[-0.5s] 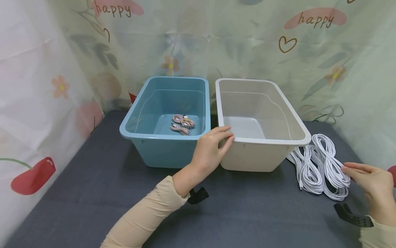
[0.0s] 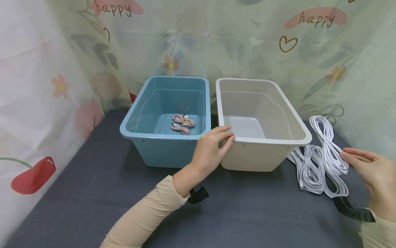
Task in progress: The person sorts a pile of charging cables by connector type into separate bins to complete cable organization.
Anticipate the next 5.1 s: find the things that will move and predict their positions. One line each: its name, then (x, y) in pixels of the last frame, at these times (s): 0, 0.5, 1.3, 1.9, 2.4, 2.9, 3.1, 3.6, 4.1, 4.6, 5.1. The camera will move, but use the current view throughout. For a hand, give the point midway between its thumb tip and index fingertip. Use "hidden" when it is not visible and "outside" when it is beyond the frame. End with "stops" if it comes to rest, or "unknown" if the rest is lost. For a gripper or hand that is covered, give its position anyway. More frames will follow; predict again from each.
coiled white charging cable: (328, 145) (326, 128) (303, 94) (275, 88) (268, 88) (267, 90) (267, 92) (256, 128) stops
right hand: (336, 151) (337, 134) (313, 101) (284, 92) (274, 90) (274, 91) (273, 92) (273, 94) (275, 92) (284, 94) (299, 106)

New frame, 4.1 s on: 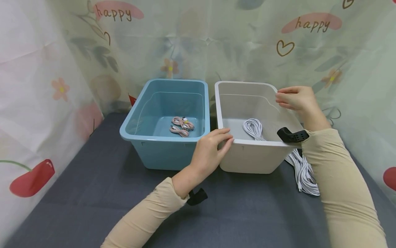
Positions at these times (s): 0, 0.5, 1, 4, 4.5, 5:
coiled white charging cable: (306, 173) (306, 173) (306, 173) hidden hidden (319, 148)
right hand: (272, 95) (282, 96) (296, 108) unknown

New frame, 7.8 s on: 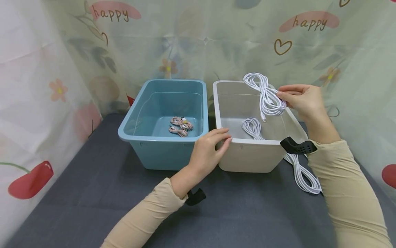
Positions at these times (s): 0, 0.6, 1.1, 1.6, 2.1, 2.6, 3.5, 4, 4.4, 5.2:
coiled white charging cable: (266, 94) (258, 93) (254, 94) (253, 95) (240, 130) stops
right hand: (274, 93) (265, 92) (262, 92) (259, 92) (257, 93) (267, 97) (301, 123) (310, 141) (304, 157) (300, 170)

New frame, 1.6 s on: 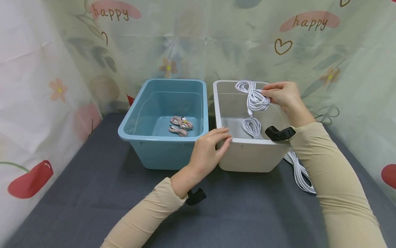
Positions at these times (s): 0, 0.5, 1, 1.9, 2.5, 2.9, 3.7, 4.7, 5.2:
coiled white charging cable: (253, 95) (241, 129) stops
right hand: (260, 92) (257, 93) (268, 96) (301, 123) (310, 141) (304, 156) (300, 169) unknown

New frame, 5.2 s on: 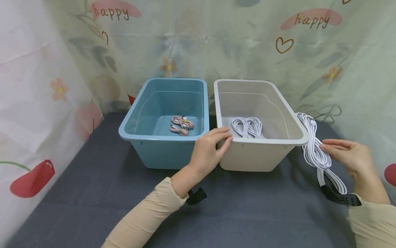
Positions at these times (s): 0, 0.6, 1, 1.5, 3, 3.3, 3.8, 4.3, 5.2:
coiled white charging cable: hidden (319, 126) (325, 119) (320, 107) (278, 89) (269, 89) (256, 90) (249, 92) (238, 98)

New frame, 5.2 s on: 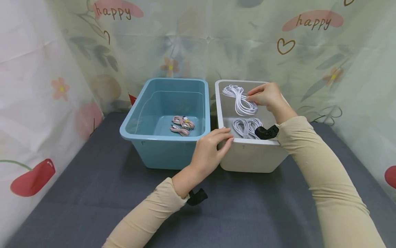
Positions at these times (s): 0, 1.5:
coiled white charging cable: (239, 99) (232, 128)
right hand: (245, 98) (254, 90)

